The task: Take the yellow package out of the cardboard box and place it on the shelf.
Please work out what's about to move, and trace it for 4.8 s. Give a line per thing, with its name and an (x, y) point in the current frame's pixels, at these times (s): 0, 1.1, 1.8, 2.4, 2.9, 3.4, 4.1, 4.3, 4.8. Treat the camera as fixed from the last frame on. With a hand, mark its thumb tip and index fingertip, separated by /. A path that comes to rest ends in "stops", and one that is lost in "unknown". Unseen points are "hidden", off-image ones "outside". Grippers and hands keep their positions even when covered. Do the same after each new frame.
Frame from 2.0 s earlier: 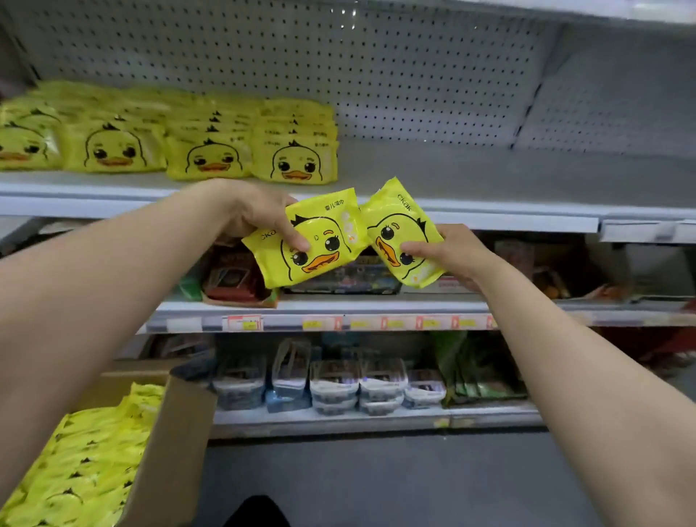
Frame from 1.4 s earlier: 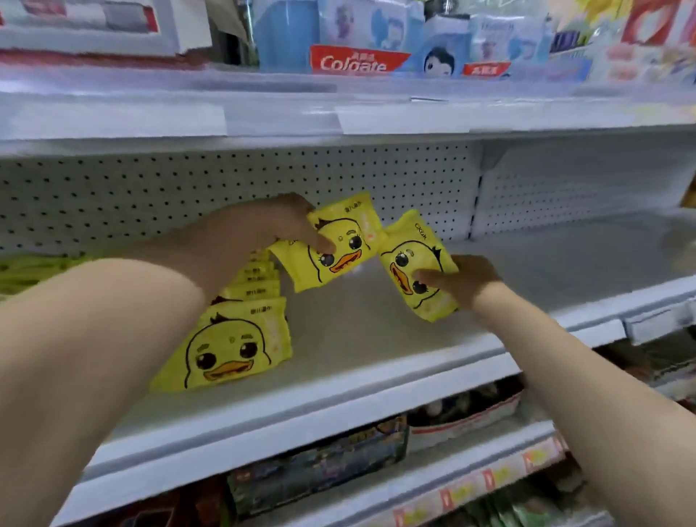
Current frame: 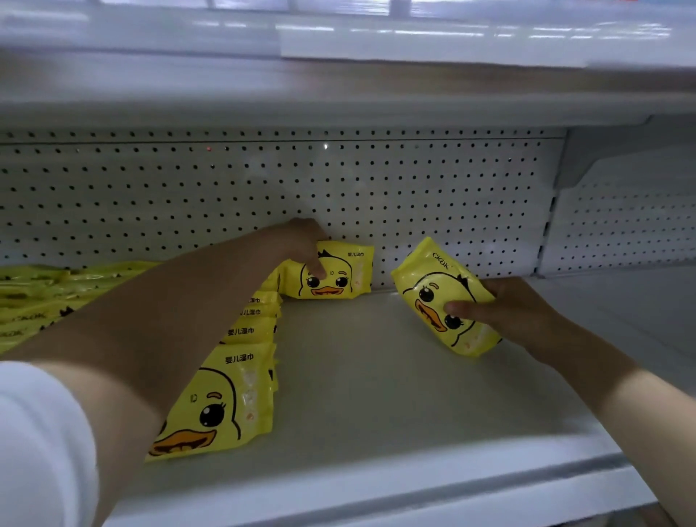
yellow duck wipes pack: (328, 272) (325, 279) (326, 255) (326, 255) (326, 255) hidden hidden hidden hidden
yellow duck wipes pack: (448, 299) (409, 291) (346, 289) (330, 287) stops
left hand: (327, 279)/(322, 255) (350, 263)/(342, 233) (330, 271)/(325, 261) (311, 269)/(304, 261) (294, 263)/(287, 224) outside outside outside outside
right hand: (445, 308)/(447, 302) (412, 302)/(414, 291) (367, 285)/(372, 266) (344, 274)/(356, 258) (334, 267)/(351, 230) (113, 443)/(147, 321) outside outside outside

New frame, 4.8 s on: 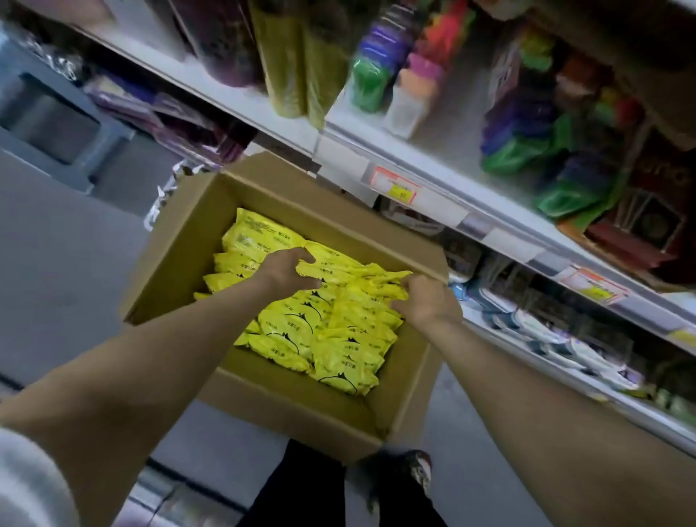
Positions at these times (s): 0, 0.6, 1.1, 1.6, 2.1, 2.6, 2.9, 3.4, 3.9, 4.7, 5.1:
yellow duck wipes pack: (359, 275) (341, 309) (313, 329) (345, 310) (342, 319) (354, 334) (409, 379) outside outside hidden outside
yellow duck wipes pack: (261, 236) (261, 236) (261, 236) (272, 242) (276, 243) (282, 294) (331, 304) outside hidden outside outside
left hand: (321, 285)/(312, 262) (334, 305)/(328, 292) (327, 316)/(316, 312) (264, 272)/(278, 231) (270, 268)/(279, 227) (286, 268)/(262, 263) (348, 320)/(327, 277) outside/(692, 424) unknown
right hand: (389, 303)/(403, 294) (344, 272)/(353, 272) (317, 330)/(327, 294) (343, 306)/(369, 288) (338, 318)/(365, 298) (353, 330)/(382, 304) (398, 378)/(409, 351) outside outside outside outside

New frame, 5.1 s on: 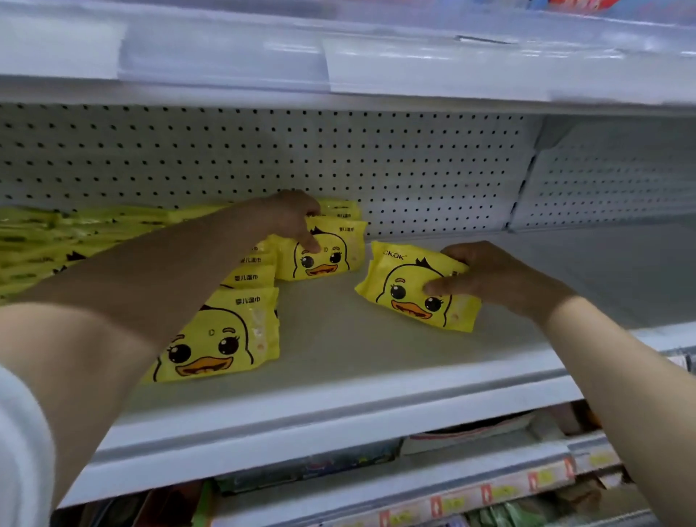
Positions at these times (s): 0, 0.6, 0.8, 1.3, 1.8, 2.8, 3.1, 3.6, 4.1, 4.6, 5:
yellow duck wipes pack: (420, 287) (393, 274) (364, 264) (327, 261) (323, 256) (325, 265) stops
yellow duck wipes pack: (321, 250) (321, 245) (305, 244) (317, 222) (317, 222) hidden hidden hidden hidden hidden hidden
left hand: (323, 253)/(318, 219) (320, 248)/(318, 208) (318, 232)/(317, 198) (306, 221)/(309, 207) (300, 222)/(295, 197) outside unknown
right hand: (425, 291)/(429, 278) (397, 279)/(402, 259) (370, 268)/(373, 248) (325, 264)/(330, 244) (336, 255)/(346, 209) outside outside outside outside outside outside

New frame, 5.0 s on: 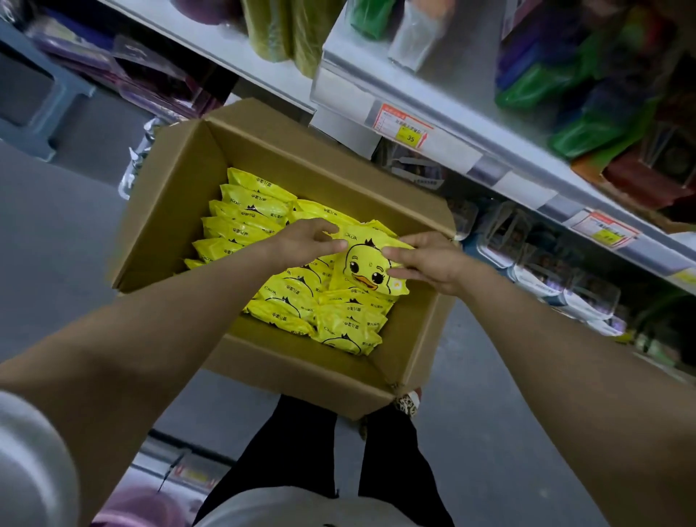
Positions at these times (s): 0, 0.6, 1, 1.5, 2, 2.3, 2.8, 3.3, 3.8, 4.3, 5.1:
yellow duck wipes pack: (368, 264) (408, 256) (440, 250) (431, 256) (432, 256) (433, 255) (441, 269) (673, 342) outside outside outside
yellow duck wipes pack: hidden hidden (382, 231) (370, 231) (295, 236) (309, 243) (335, 285) (646, 427) outside hidden outside
left hand: (348, 243)/(338, 232) (378, 231)/(369, 229) (387, 238)/(373, 224) (369, 243)/(359, 221) (295, 234)/(263, 228) (308, 259)/(287, 228) (347, 287)/(310, 255) (619, 405)/(596, 371) outside unknown
right hand: (381, 253)/(383, 248) (409, 267)/(420, 259) (441, 255)/(452, 252) (431, 258)/(440, 254) (428, 255)/(437, 252) (428, 258)/(439, 254) (438, 280)/(448, 275) outside outside outside outside

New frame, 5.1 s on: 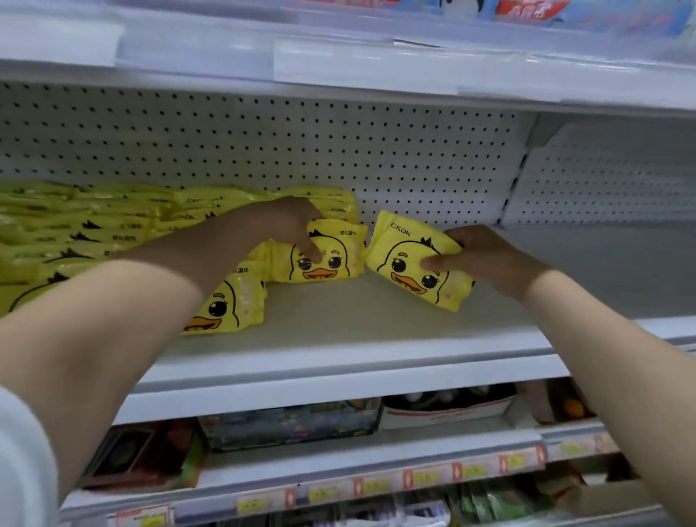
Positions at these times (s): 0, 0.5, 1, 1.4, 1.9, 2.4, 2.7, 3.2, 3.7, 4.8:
yellow duck wipes pack: (419, 261) (391, 268) (341, 270) (322, 262) (326, 261) (327, 263) (328, 264) stops
yellow duck wipes pack: (318, 252) (310, 248) (305, 235) (302, 224) (302, 224) (302, 224) (306, 224) (312, 226) (309, 228) (317, 224)
left hand: (322, 266)/(321, 240) (323, 261)/(326, 216) (320, 198)/(308, 190) (308, 230)/(300, 223) (299, 225)/(297, 220) (302, 229)/(300, 218) (301, 231)/(298, 222) (303, 230)/(305, 219) (299, 222)/(297, 217) (308, 246)/(308, 234)
right hand: (422, 265)/(421, 257) (395, 273)/(398, 260) (346, 273)/(347, 256) (322, 260)/(331, 228) (353, 226)/(351, 216) (348, 227)/(348, 219) (350, 226)/(349, 221) (353, 224)/(352, 223) (353, 221)/(353, 220) (356, 246)/(356, 241)

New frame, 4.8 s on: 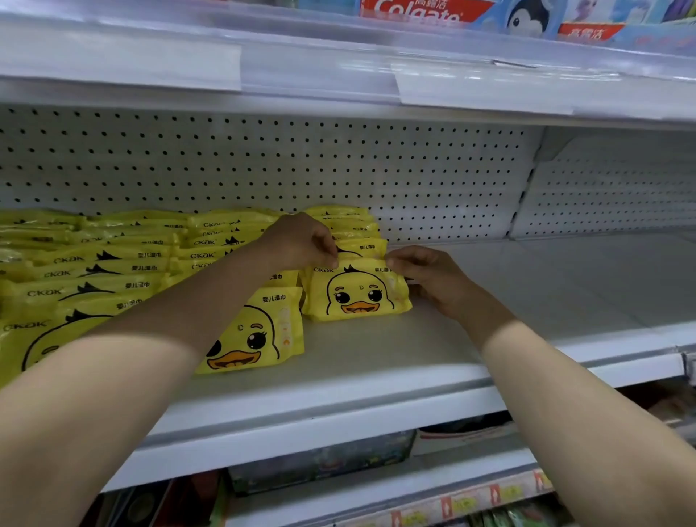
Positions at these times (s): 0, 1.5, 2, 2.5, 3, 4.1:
yellow duck wipes pack: (357, 290) (355, 280) (351, 284) (357, 306) (357, 306) hidden
left hand: (340, 268)/(337, 255) (335, 264)/(327, 240) (341, 276)/(327, 235) (287, 360)/(252, 287) outside outside
right hand: (387, 265)/(386, 260) (379, 251)/(382, 249) (381, 258)/(390, 240) (351, 350)/(367, 287) outside outside

